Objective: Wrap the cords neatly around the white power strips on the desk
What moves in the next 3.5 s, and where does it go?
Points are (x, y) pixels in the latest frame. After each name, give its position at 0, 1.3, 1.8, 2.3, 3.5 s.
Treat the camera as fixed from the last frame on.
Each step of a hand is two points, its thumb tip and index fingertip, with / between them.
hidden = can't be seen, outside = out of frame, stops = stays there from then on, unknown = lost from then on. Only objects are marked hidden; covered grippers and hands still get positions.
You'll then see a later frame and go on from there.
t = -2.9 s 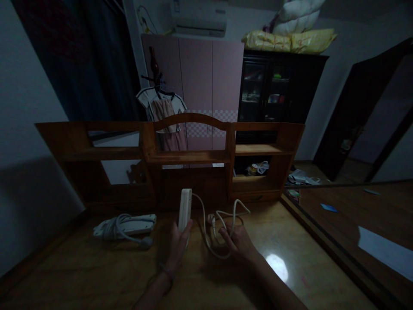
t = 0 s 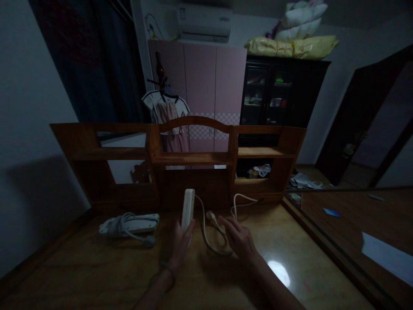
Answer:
right hand: (228, 229)/(220, 219) (274, 251)/(282, 250) unknown

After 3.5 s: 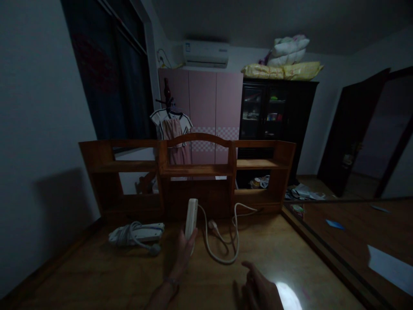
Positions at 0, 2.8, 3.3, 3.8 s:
white power strip with cream cord: (191, 222) outside outside (187, 305)
right hand: (250, 282)/(243, 265) (230, 263)/(227, 262) (209, 257)/(205, 268) (200, 275)/(201, 294)

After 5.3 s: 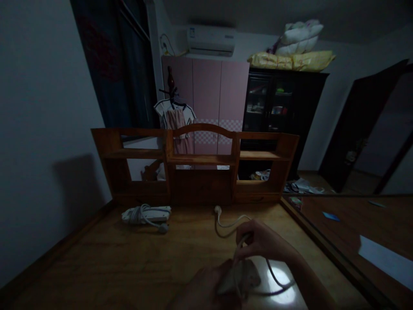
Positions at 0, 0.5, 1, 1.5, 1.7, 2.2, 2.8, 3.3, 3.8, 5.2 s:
white power strip with cream cord: (236, 281) (217, 266) (191, 260) (195, 260) (209, 260) (242, 272) (219, 265) (206, 258) (214, 255) (210, 257)
left hand: (243, 304)/(249, 283) (217, 264)/(223, 257) (198, 234)/(199, 237) (200, 235)/(199, 231) (219, 243)/(213, 231) (248, 293)/(251, 272) (228, 263)/(219, 250) (213, 240)/(205, 233) (225, 253)/(216, 236) (220, 249)/(203, 231)
right hand: (235, 261)/(241, 251) (225, 230)/(229, 242) (242, 260)/(236, 254) (251, 270)/(241, 266) (251, 276)/(239, 275) (239, 254)/(238, 252) (229, 241)/(226, 249) (220, 247)/(221, 237) (226, 232)/(227, 237) (223, 234)/(226, 236)

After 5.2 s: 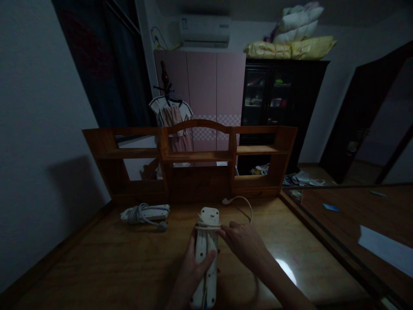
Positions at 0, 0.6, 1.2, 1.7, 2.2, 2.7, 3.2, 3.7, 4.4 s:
white power strip with cream cord: (206, 254) (208, 248) (209, 252) (209, 252) (191, 239) (213, 239) (253, 304) (214, 260) (181, 247)
left hand: (215, 247)/(200, 228) (218, 257)/(198, 225) (219, 260)/(201, 229) (219, 257)/(201, 229) (199, 239)/(182, 221) (201, 262)/(207, 228) outside/(240, 280) (225, 283)/(206, 236) (183, 245)/(194, 237)
right hand: (219, 231)/(224, 233) (223, 228)/(225, 232) (218, 233)/(228, 237) (220, 230)/(224, 233) (231, 234)/(226, 228) (232, 236)/(228, 239) (240, 262)/(231, 255) unknown

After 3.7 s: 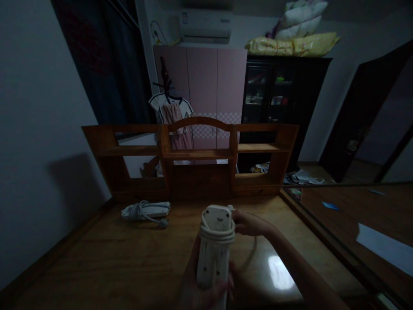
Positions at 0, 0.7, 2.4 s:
white power strip with cream cord: (215, 257) (182, 243) (210, 249)
left hand: (226, 279)/(207, 233) (184, 242)/(196, 233) (217, 257)/(201, 232)

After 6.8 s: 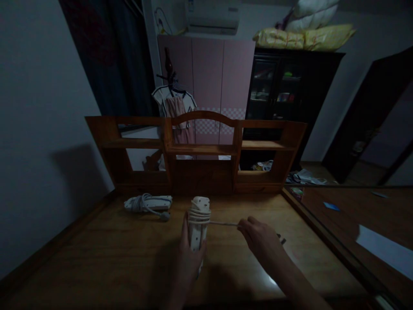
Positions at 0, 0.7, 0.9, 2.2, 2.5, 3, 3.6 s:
white power strip with cream cord: (198, 231) (226, 240) (227, 239) (235, 245) (228, 249) stops
left hand: (202, 235)/(186, 216) (211, 259)/(223, 225) (210, 263)/(225, 225) (235, 266)/(224, 231) (234, 262)/(220, 231) (233, 259)/(223, 232) (241, 258)/(230, 234)
right hand: (243, 228)/(240, 231) (261, 255)/(247, 258) (264, 231)/(253, 234) (233, 220)/(231, 221) (247, 215)/(237, 204) (235, 243)/(229, 213) (235, 236)/(233, 211)

